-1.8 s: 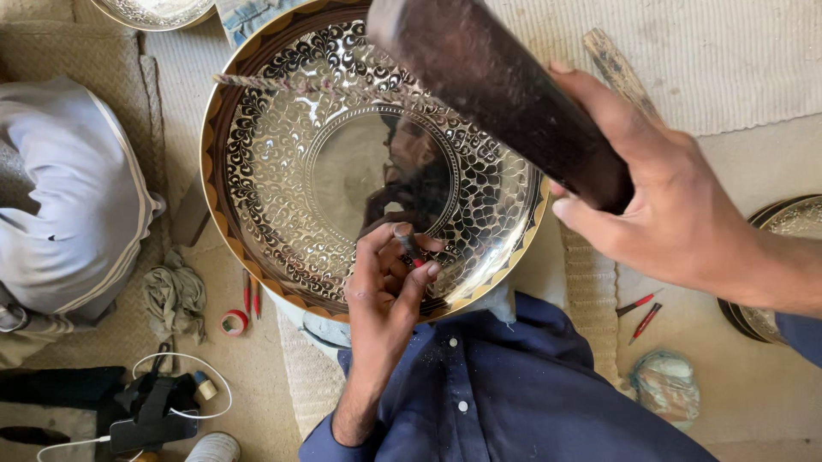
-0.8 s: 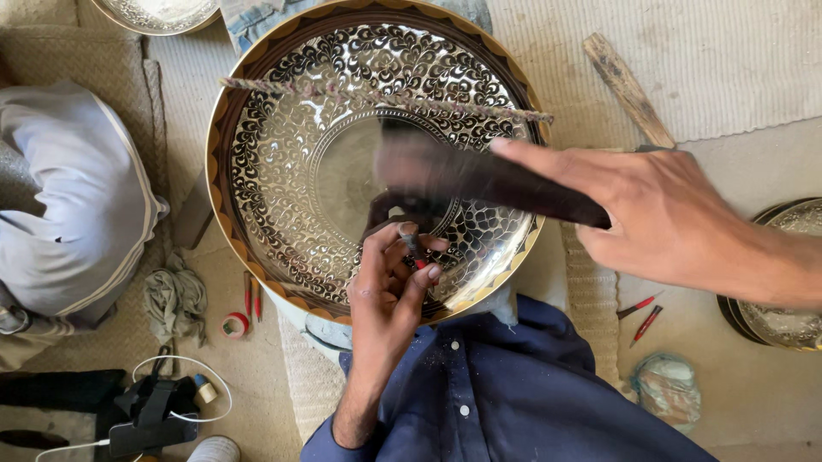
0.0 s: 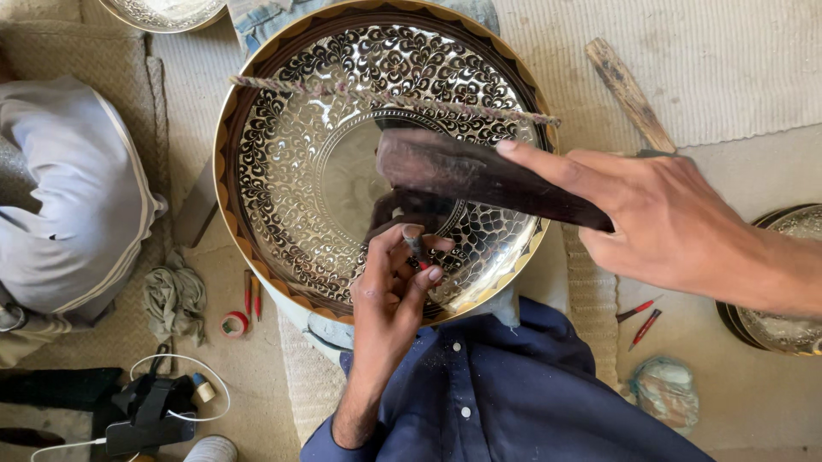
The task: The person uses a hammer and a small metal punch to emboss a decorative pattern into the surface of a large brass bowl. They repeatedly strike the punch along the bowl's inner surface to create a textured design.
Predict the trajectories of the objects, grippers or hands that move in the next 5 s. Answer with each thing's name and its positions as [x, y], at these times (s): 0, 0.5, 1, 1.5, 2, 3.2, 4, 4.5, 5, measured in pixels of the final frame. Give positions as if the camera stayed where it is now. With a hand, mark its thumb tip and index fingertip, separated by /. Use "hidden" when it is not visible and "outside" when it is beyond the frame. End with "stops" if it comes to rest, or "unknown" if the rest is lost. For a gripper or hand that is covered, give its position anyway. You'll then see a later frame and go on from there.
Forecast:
dark wooden mallet stick: [552, 199] [551, 198] [575, 214] [557, 194] [586, 211] [672, 222] [640, 246] [649, 268] [650, 212]
small metal punch with red tape: [417, 252] [417, 251] [425, 256] [425, 253] [425, 255] hidden hidden [391, 335] [444, 209]
left hand: [432, 270]/[415, 231] [434, 270]/[412, 234] [439, 271]/[420, 230] [438, 271]/[422, 228] [438, 270]/[422, 226] outside outside [450, 365]/[406, 335] [456, 227]/[439, 191]
right hand: [595, 222]/[508, 142] [593, 221]/[505, 156] [617, 223]/[522, 180] [601, 233]/[533, 132] [635, 229]/[532, 177] [573, 245]/[626, 221] [553, 256]/[645, 217] [549, 272]/[635, 236] [580, 278]/[621, 245]

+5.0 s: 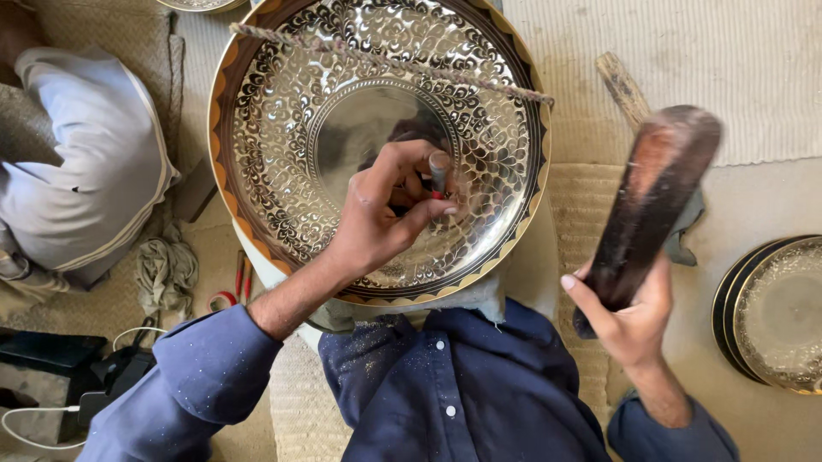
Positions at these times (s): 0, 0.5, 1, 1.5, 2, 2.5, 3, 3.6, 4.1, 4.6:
dark wooden mallet stick: [646, 216] [678, 171] [593, 162] [576, 167] [602, 130] [575, 164] [595, 118] [645, 247] [693, 295] [627, 302]
small metal punch with red tape: [439, 180] [450, 185] [451, 183] [451, 185] [454, 187] [453, 193] [445, 185] [464, 206] [497, 264] [503, 264]
left hand: [450, 202]/[436, 158] [450, 203]/[456, 161] [451, 202]/[451, 158] [451, 203]/[454, 164] [454, 208]/[456, 163] [454, 213]/[456, 165] [450, 207]/[450, 166] [466, 231]/[471, 178] [484, 280]/[526, 241] [484, 281]/[532, 245]
right hand: [572, 280]/[616, 248] [623, 235]/[707, 155] [646, 216]/[637, 153] [628, 209]/[598, 117] [620, 190]/[632, 85] [632, 188]/[570, 119] [614, 181]/[628, 73] [550, 257]/[614, 205] [607, 327]/[640, 314] [642, 334]/[689, 292]

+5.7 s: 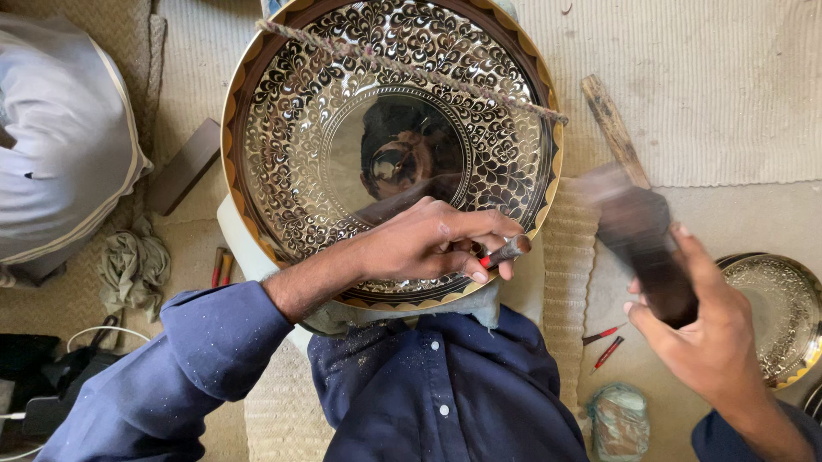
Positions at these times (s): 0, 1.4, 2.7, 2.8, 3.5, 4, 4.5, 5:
dark wooden mallet stick: [649, 254] [599, 258] [724, 231] [593, 254] [627, 218] [629, 215] [588, 233] [592, 222]
small metal punch with red tape: [503, 253] [496, 250] [491, 239] [488, 239] [492, 236] [494, 236] [490, 235] [475, 216]
left hand: [489, 276]/[521, 239] [489, 268]/[526, 233] [484, 264]/[510, 220] [483, 266]/[510, 215] [482, 261]/[504, 214] [486, 263]/[502, 222] [478, 253]/[505, 207] [471, 245]/[486, 191]
right hand: [627, 305]/[661, 232] [617, 292]/[636, 233] [627, 267]/[676, 232] [620, 276]/[642, 225] [614, 273]/[638, 184] [634, 267]/[620, 199] [613, 265]/[620, 197] [522, 270]/[553, 235]

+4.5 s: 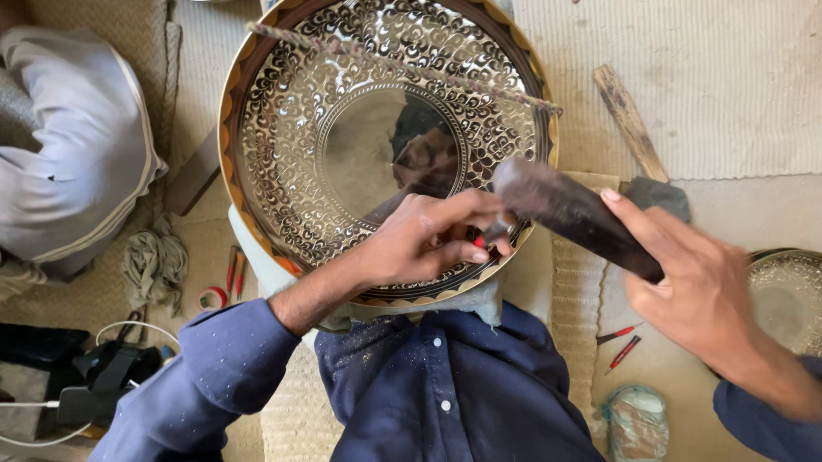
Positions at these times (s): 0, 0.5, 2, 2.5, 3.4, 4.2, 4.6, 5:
dark wooden mallet stick: [597, 228] [605, 217] [620, 153] [584, 200] [750, 138] [587, 156] [587, 165] [577, 177]
small metal punch with red tape: [492, 232] [477, 213] [486, 215] [484, 217] [476, 212] [478, 208] [481, 206] [474, 207]
left hand: [481, 250]/[506, 204] [474, 243]/[488, 188] [481, 240]/[493, 188] [479, 240]/[493, 188] [473, 234]/[480, 190] [475, 228]/[478, 188] [482, 229]/[481, 185] [468, 225]/[476, 181]
right hand: [625, 261]/[629, 190] [532, 267]/[564, 231] [631, 237]/[612, 150] [625, 234]/[620, 143] [649, 191]/[718, 122] [622, 215]/[615, 107] [624, 210]/[605, 123] [620, 218]/[600, 122]

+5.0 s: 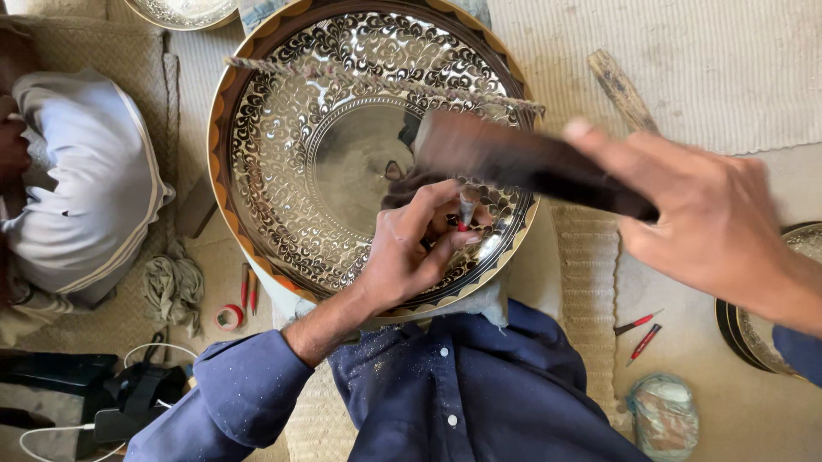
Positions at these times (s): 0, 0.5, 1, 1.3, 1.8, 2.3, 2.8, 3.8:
dark wooden mallet stick: [572, 173] [599, 125] [775, 111] [626, 106] [564, 164] [575, 163] [602, 122] [665, 239]
small metal punch with red tape: [466, 213] [469, 213] [465, 210] [459, 205] [458, 204] [460, 203] [459, 202] [480, 202]
left hand: [462, 232]/[465, 187] [467, 233]/[464, 189] [468, 231]/[460, 190] [468, 226]/[454, 186] [465, 222]/[455, 186] [459, 223]/[455, 181] [457, 222]/[453, 179] [471, 222]/[495, 175]
right hand: [622, 212]/[589, 115] [627, 197]/[594, 114] [639, 172]/[669, 159] [606, 190]/[623, 72] [626, 194]/[566, 126] [620, 204]/[588, 105] [628, 194]/[596, 117] [577, 287]/[627, 254]

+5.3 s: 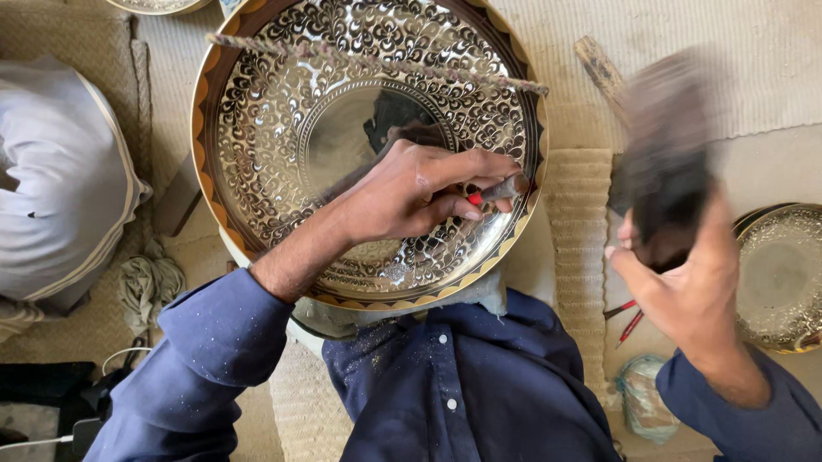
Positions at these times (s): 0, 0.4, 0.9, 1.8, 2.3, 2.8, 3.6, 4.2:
dark wooden mallet stick: [668, 180] [656, 184] [599, 201] [626, 196] [632, 163] [656, 171] [606, 198] [619, 189]
small metal punch with red tape: [497, 191] [498, 192] [493, 187] [438, 158] [461, 193] [486, 214] stops
left hand: [472, 209]/[511, 163] [476, 209]/[510, 163] [474, 208]/[511, 159] [448, 187]/[442, 130] [471, 223]/[464, 168] [479, 234]/[504, 193] [479, 233]/[506, 188] [474, 231]/[501, 195]
right hand: [621, 240]/[676, 168] [628, 238]/[674, 165] [634, 231]/[676, 157] [532, 249]/[552, 217] [579, 264]/[609, 212] [633, 244]/[700, 155] [657, 231]/[648, 146] [664, 223]/[656, 122]

